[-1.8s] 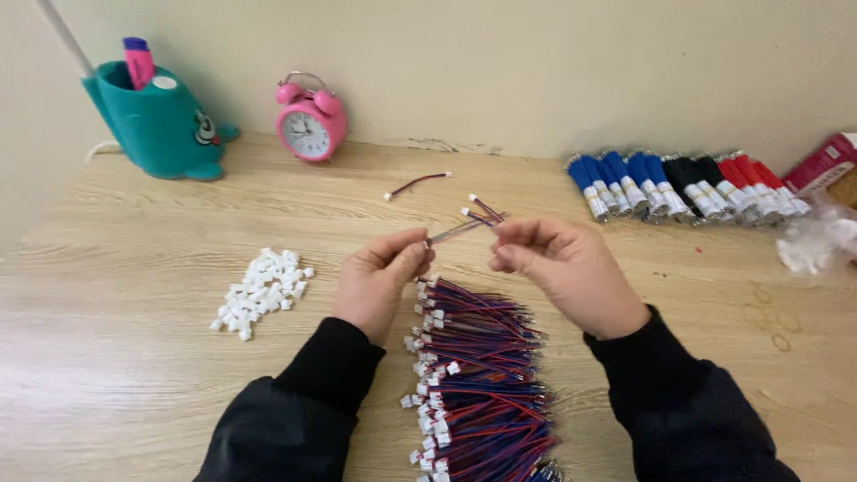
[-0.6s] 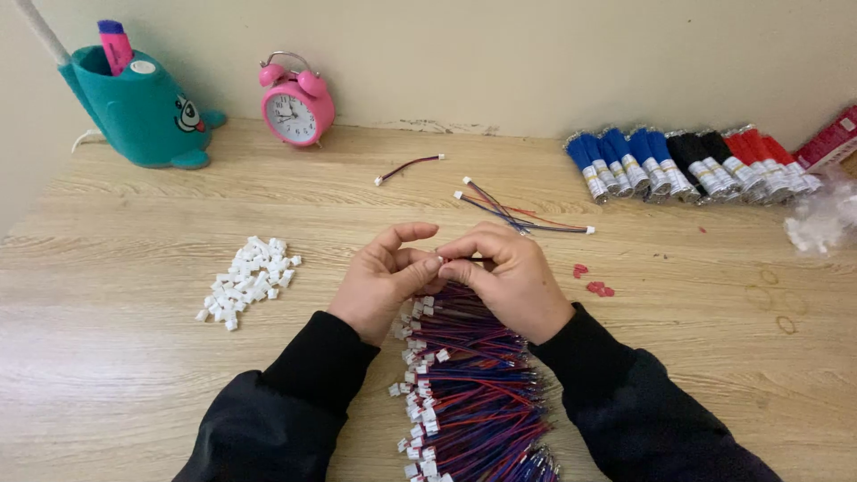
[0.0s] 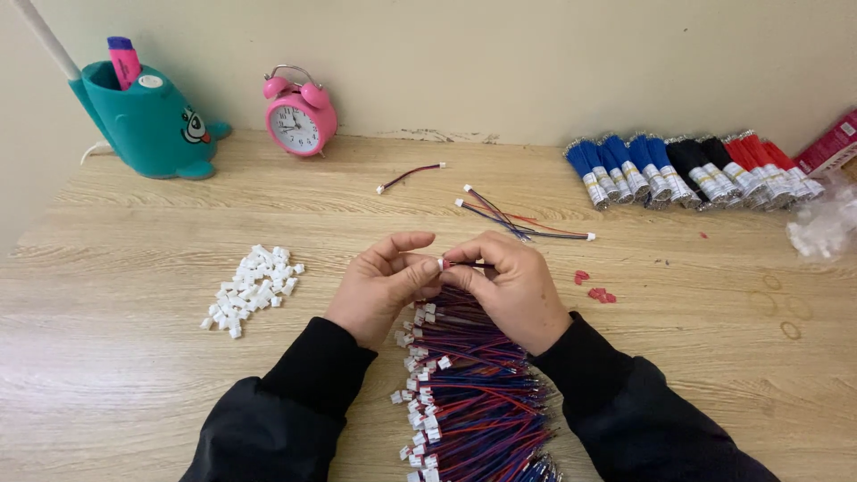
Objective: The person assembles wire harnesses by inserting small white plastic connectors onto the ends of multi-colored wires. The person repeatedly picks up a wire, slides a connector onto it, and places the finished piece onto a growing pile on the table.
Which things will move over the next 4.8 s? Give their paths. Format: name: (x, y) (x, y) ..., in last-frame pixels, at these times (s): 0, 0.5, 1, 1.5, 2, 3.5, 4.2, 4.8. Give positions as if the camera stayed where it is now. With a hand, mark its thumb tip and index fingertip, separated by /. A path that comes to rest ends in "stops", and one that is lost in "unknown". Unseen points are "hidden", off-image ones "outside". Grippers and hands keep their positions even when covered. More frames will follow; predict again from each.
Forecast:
three-color wire with white connector: (493, 218) (493, 218) (493, 218) (493, 218) (479, 209) (445, 238) (444, 241) (436, 236)
left hand: (435, 264)/(431, 242) (433, 266)/(427, 239) (429, 265)/(422, 231) (446, 273)/(442, 242) (432, 274)/(438, 261) (404, 243)/(411, 232) stops
right hand: (440, 268)/(444, 254) (442, 269)/(440, 259) (448, 270)/(438, 263) (449, 279)/(439, 268) (477, 210)/(480, 198) (584, 283)/(582, 275) (570, 283)/(571, 279) (476, 225)/(465, 216)

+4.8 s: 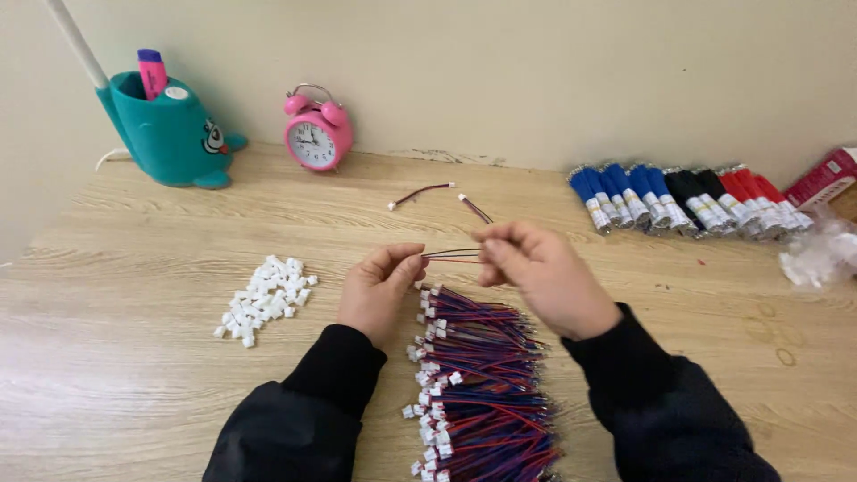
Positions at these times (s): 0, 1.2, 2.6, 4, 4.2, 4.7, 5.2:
three-color wire with white connector: (453, 254) (455, 269) (466, 273) hidden hidden hidden hidden
three-color wire with white connector: (483, 216) (483, 216) (483, 216) (462, 249) (469, 250) (477, 252) (462, 250)
right hand: (493, 245)/(482, 236) (433, 268)/(430, 259) (442, 274)/(432, 263) (544, 234)/(540, 226) (617, 293)/(614, 285) (573, 291)/(575, 289) (512, 246)/(514, 237)

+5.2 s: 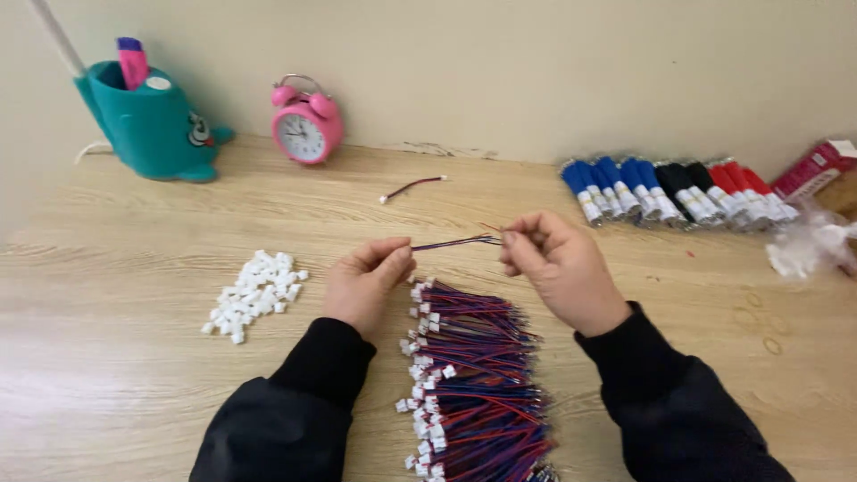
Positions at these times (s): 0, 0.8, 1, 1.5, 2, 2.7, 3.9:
three-color wire with white connector: (455, 242) (444, 250) (445, 250) (443, 253) (444, 253) (457, 261) (458, 264)
right hand: (505, 238)/(507, 229) (433, 267)/(433, 250) (436, 258)/(429, 243) (446, 240)/(436, 236) (444, 243)/(438, 238) (430, 261)/(428, 252) (435, 263)/(433, 251)

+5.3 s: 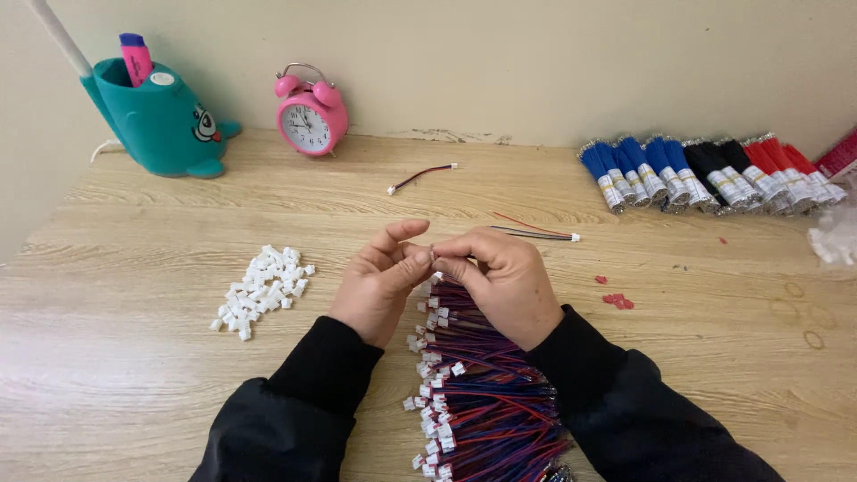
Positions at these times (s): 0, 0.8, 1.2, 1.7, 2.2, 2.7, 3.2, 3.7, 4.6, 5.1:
three-color wire with white connector: (463, 261) (471, 270) (473, 283) hidden hidden hidden hidden hidden hidden hidden
three-color wire with white connector: (536, 233) (521, 231) (517, 231) (508, 209) (489, 217) (506, 217) (498, 240) (495, 246) (467, 246) (460, 248)
left hand: (426, 256)/(423, 228) (433, 261)/(430, 235) (437, 261)/(443, 250) (449, 251)/(454, 234) (460, 263)/(467, 249) (457, 257)/(458, 243) (440, 250)/(439, 241) (440, 250)/(440, 242) (434, 249)/(434, 238) (432, 247)/(430, 235)
right hand: (434, 257)/(428, 248) (483, 232)/(475, 221) (519, 233)/(524, 231) (521, 182)/(508, 194) (499, 191)/(485, 198) (491, 216)/(504, 186) (623, 281)/(622, 272) (607, 268)/(610, 268) (493, 252)/(489, 238) (450, 254)/(445, 234)

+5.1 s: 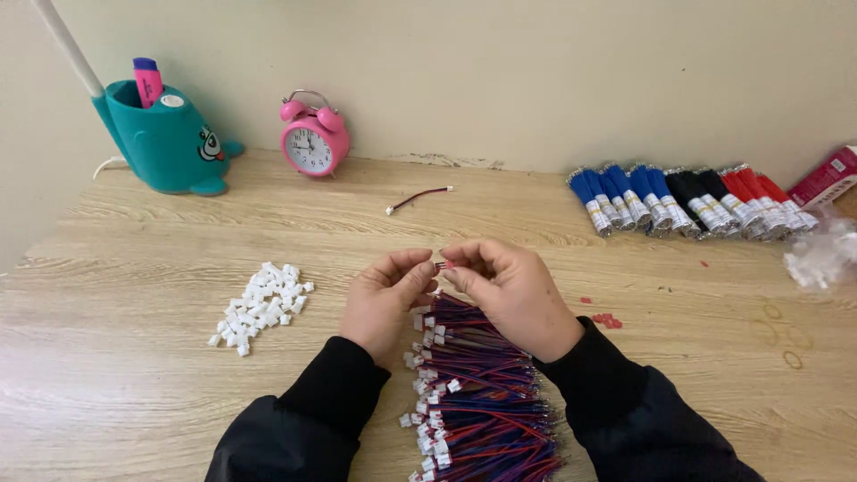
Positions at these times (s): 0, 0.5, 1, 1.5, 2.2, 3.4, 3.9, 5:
three-color wire with white connector: (458, 266) (462, 273) (468, 283) (466, 280) (467, 281) (465, 294) hidden hidden
pile of wires with white connectors: (479, 402) (479, 402) (479, 402) (479, 402) (479, 402) (479, 402) (488, 464) (479, 414)
left hand: (429, 266)/(428, 255) (429, 269)/(425, 246) (437, 278)/(431, 250) (431, 277)/(423, 246) (432, 279)/(424, 245) (425, 283)/(439, 271) outside/(460, 430) outside/(485, 481)
right hand: (448, 273)/(443, 253) (438, 275)/(436, 265) (443, 286)/(438, 275) (440, 283)/(438, 271) (446, 288)/(441, 279) (452, 313)/(450, 289) (503, 355)/(500, 313) (485, 373)/(478, 335)

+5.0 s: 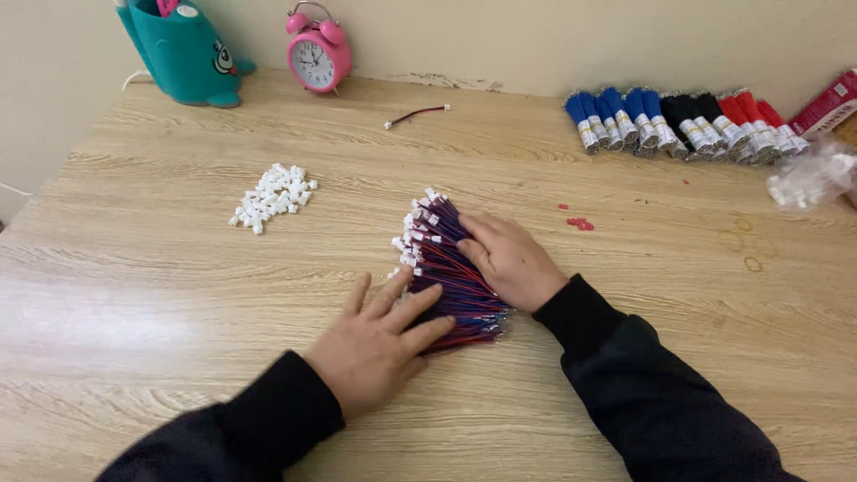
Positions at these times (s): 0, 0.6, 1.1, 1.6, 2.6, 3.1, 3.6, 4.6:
pile of wires with white connectors: (453, 277) (433, 274) (427, 264) (455, 231) (481, 224) (473, 220) (477, 234) (477, 234)
bunch of tiny red rings: (580, 222) (580, 222) (580, 222) (580, 222) (580, 222) (580, 222) (566, 207) hidden
left hand: (434, 364)/(451, 322) (397, 427)/(388, 352) (411, 287)/(389, 286) (412, 219)/(422, 191) (469, 298)/(469, 191) (468, 296)/(462, 181) (474, 294)/(460, 190) (465, 297)/(447, 192)
right hand: (459, 245)/(457, 219) (500, 232)/(499, 206) (487, 262)/(475, 241) (463, 307)/(447, 268) (549, 212)/(544, 198) (596, 227)/(593, 193) (557, 216)/(563, 201) (366, 144)/(367, 141)

